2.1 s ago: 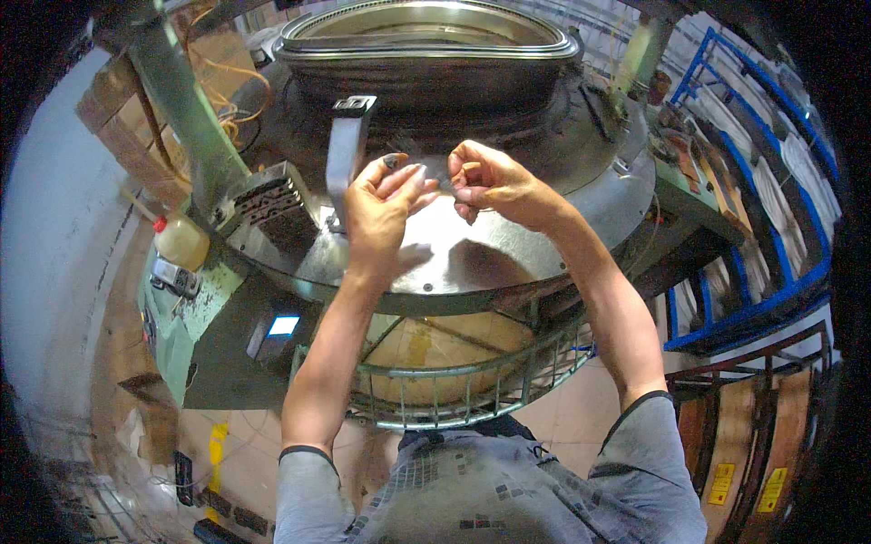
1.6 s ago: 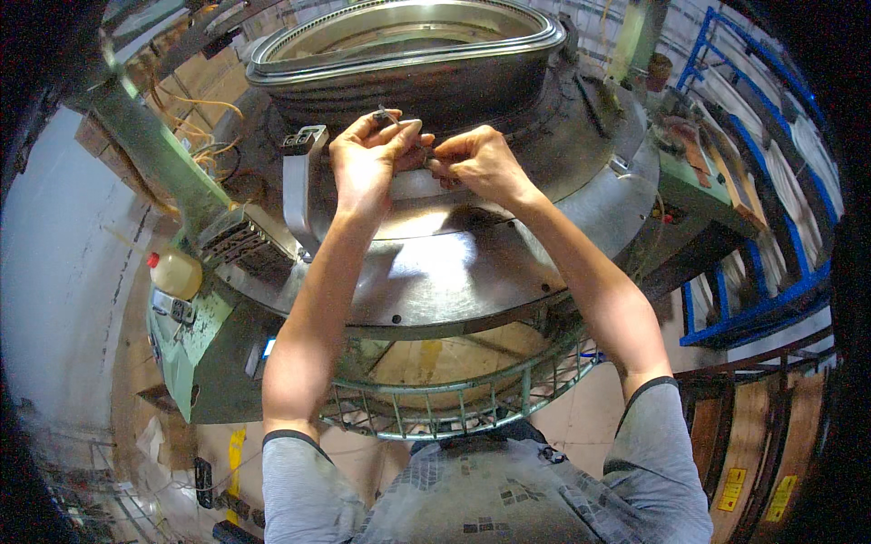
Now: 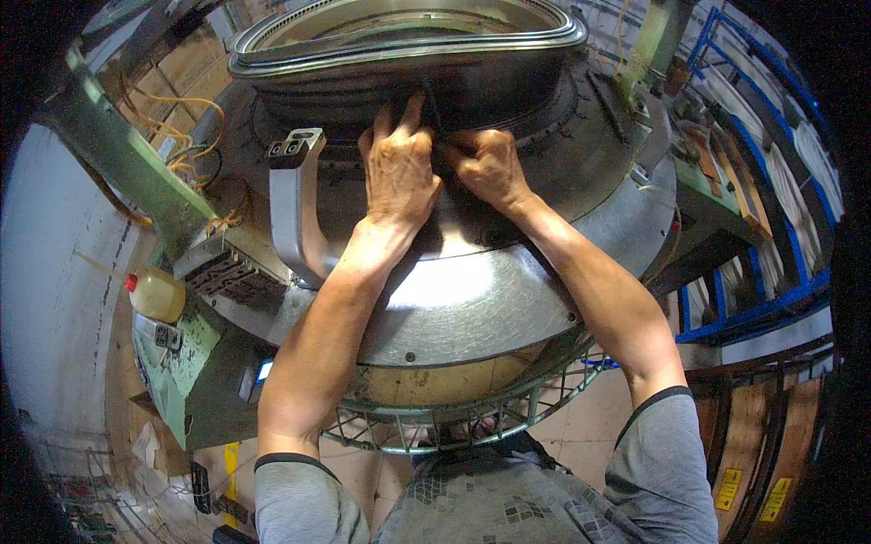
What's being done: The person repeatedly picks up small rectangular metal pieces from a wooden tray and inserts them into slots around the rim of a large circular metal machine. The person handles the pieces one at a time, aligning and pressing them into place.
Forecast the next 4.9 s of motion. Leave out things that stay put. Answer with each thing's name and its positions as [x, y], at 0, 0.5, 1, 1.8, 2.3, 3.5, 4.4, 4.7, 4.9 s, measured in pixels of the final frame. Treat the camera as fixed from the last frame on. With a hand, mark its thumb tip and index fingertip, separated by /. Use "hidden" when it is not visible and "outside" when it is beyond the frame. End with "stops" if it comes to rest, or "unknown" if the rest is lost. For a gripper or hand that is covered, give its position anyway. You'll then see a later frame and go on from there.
left hand: [426, 170]/[427, 142] [423, 167]/[425, 144] [425, 166]/[428, 142] [416, 147]/[419, 117] [409, 143]/[424, 97] [408, 141]/[411, 131] [404, 135]/[404, 125] [402, 130]/[401, 114] [402, 131]/[406, 113]
right hand: [453, 153]/[454, 153] [446, 148]/[448, 148] [443, 147]/[446, 146] [432, 149]/[439, 151] [443, 159]/[435, 152] [434, 119]/[450, 122] [431, 104]/[417, 104] [420, 103]/[402, 98] [443, 87]/[423, 87]

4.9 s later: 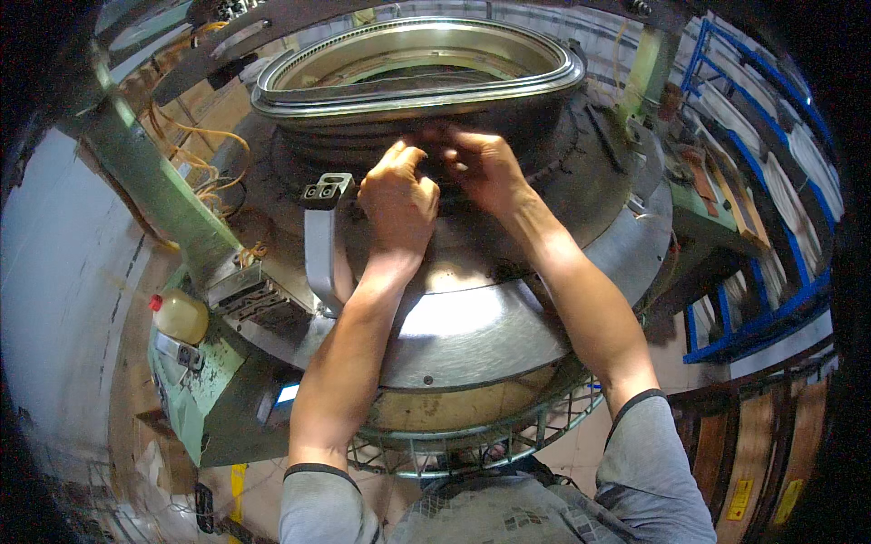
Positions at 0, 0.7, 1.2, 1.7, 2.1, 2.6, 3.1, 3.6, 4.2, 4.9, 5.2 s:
left hand: [418, 174]/[422, 157] [355, 162]/[335, 150] [379, 155]/[367, 156] [341, 168]/[327, 170] [371, 190]/[348, 188] [717, 188]/[711, 169] [733, 191]/[730, 182] [731, 194]/[725, 186] [733, 190]/[729, 183] [728, 195]/[725, 188] [730, 196]/[726, 190]
right hand: [454, 131]/[435, 130] [586, 234]/[571, 228] [709, 303]/[703, 301] [750, 271]/[745, 269] [749, 196]/[747, 192] [718, 178]/[719, 174] [719, 181]/[719, 177] [717, 180]/[715, 175] [719, 177]/[717, 170] [722, 183]/[717, 175] [741, 200]/[735, 195]

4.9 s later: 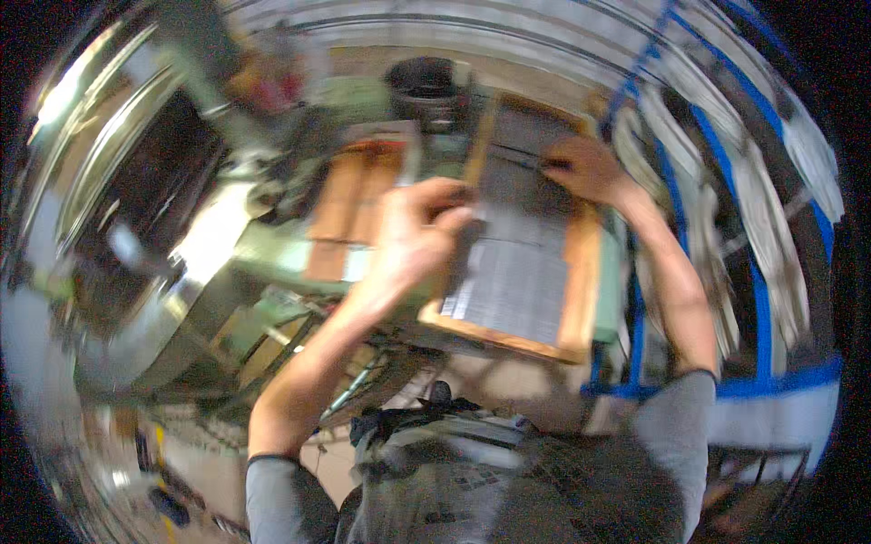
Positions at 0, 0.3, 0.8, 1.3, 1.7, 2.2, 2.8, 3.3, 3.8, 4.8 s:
bunch of thin metal needles: hidden hidden hidden hidden hidden [528, 253] [536, 251] [528, 240] [325, 344] [174, 415]
left hand: [463, 215]/[469, 196] [468, 218]/[469, 202] [472, 234]/[483, 215] [476, 247]/[484, 230] [495, 280]/[501, 247] [507, 302]/[499, 244] [503, 293]/[501, 239] [482, 270]/[490, 237] [342, 366]/[331, 339] [167, 421]/[171, 413]
right hand: [548, 175]/[547, 160] [545, 220]/[541, 207] [520, 241]/[518, 232] [527, 233]/[522, 225] [534, 242]/[528, 236] [556, 259]/[556, 238] [559, 273]/[563, 247] [568, 258]/[566, 249] [361, 390]/[360, 386] [161, 405]/[164, 403]

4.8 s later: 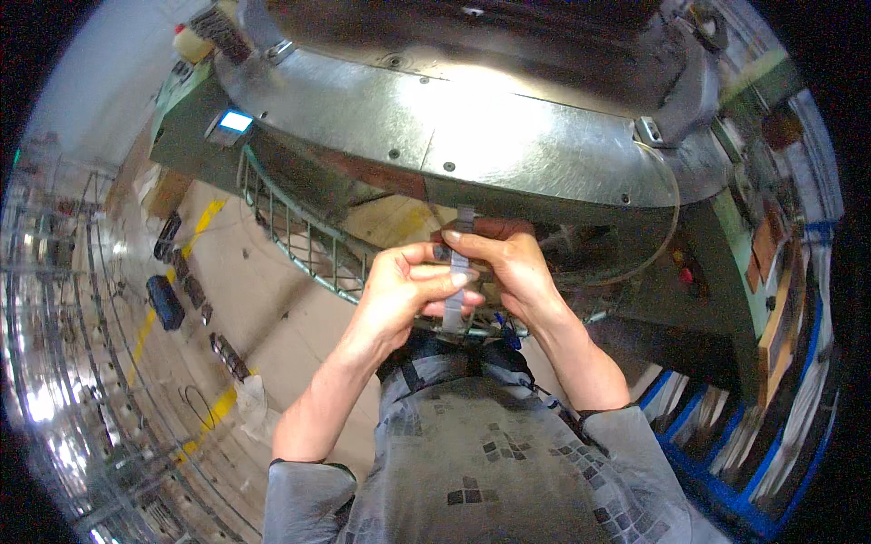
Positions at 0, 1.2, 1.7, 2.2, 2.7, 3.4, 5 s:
bunch of thin metal needles: [460, 267] [370, 281] [385, 284] [398, 281] stops
left hand: [464, 276]/[461, 262] [349, 296]/[371, 281] [364, 299]/[381, 282] [375, 300]/[396, 275] [381, 302]/[398, 275] [404, 289]/[411, 267] [396, 305]/[413, 272]
right hand: [454, 242]/[446, 237] [357, 249]/[368, 261] [379, 254]/[387, 262] [417, 260]/[414, 272] [428, 268]/[426, 275] [414, 254]/[411, 259] [396, 251]/[404, 240]

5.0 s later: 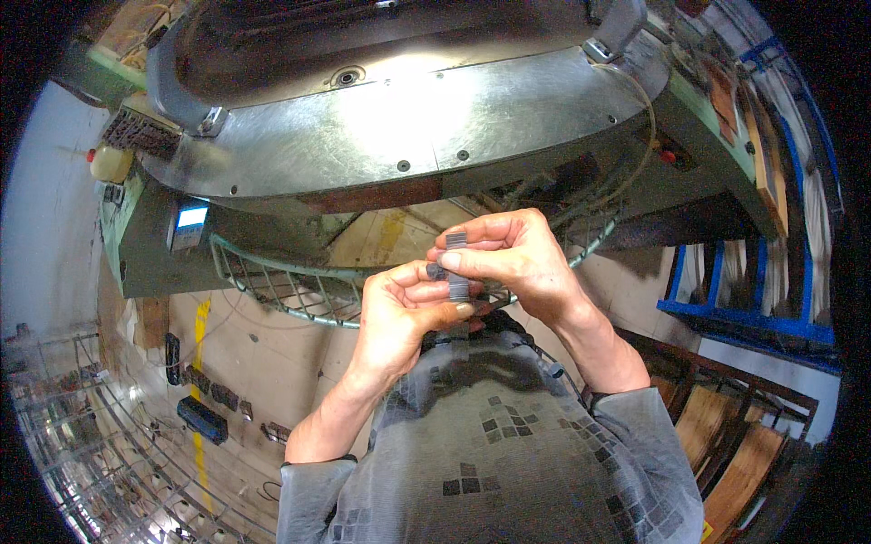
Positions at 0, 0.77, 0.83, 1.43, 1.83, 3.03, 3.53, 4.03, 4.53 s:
bunch of thin metal needles: [459, 286] [452, 293] [449, 291] [389, 245] [318, 33] outside outside stops
left hand: [464, 309]/[463, 271] [460, 310]/[458, 275] [456, 306]/[451, 271] [402, 262]/[376, 229] [332, 38]/[323, 25] outside outside outside outside
right hand: [448, 259]/[443, 246] [443, 256]/[435, 250] [447, 248]/[434, 246] [411, 273]/[395, 245] [353, 70]/[354, 61] outside stops

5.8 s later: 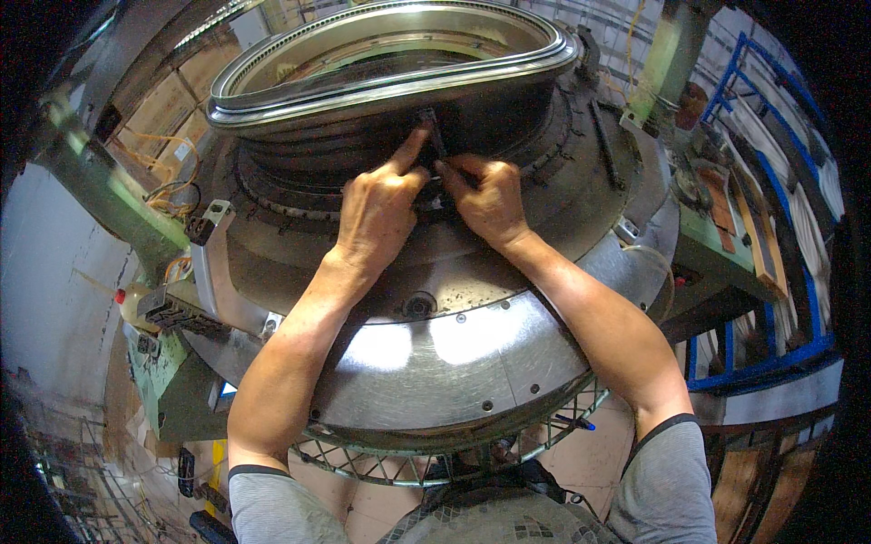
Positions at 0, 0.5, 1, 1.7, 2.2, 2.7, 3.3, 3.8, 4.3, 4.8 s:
bunch of thin metal needles: [434, 137] [435, 137] [436, 138] [432, 148] [437, 187] [440, 170] [441, 128] hidden hidden hidden
left hand: [400, 191]/[413, 183] [401, 192]/[416, 182] [399, 192]/[412, 187] [388, 184]/[424, 137] [391, 200]/[428, 174] [391, 192]/[406, 185] [383, 173]/[394, 163] [382, 162]/[398, 145] [392, 158]/[388, 140] [396, 159]/[388, 144]
right hand: [439, 168]/[445, 166] [440, 166]/[445, 166] [441, 166]/[446, 166] [427, 168]/[436, 171] [460, 223]/[455, 224] [457, 204]/[456, 196] [440, 141]/[462, 137] [441, 123]/[427, 126] [445, 154]/[465, 155] [434, 167]/[439, 164]

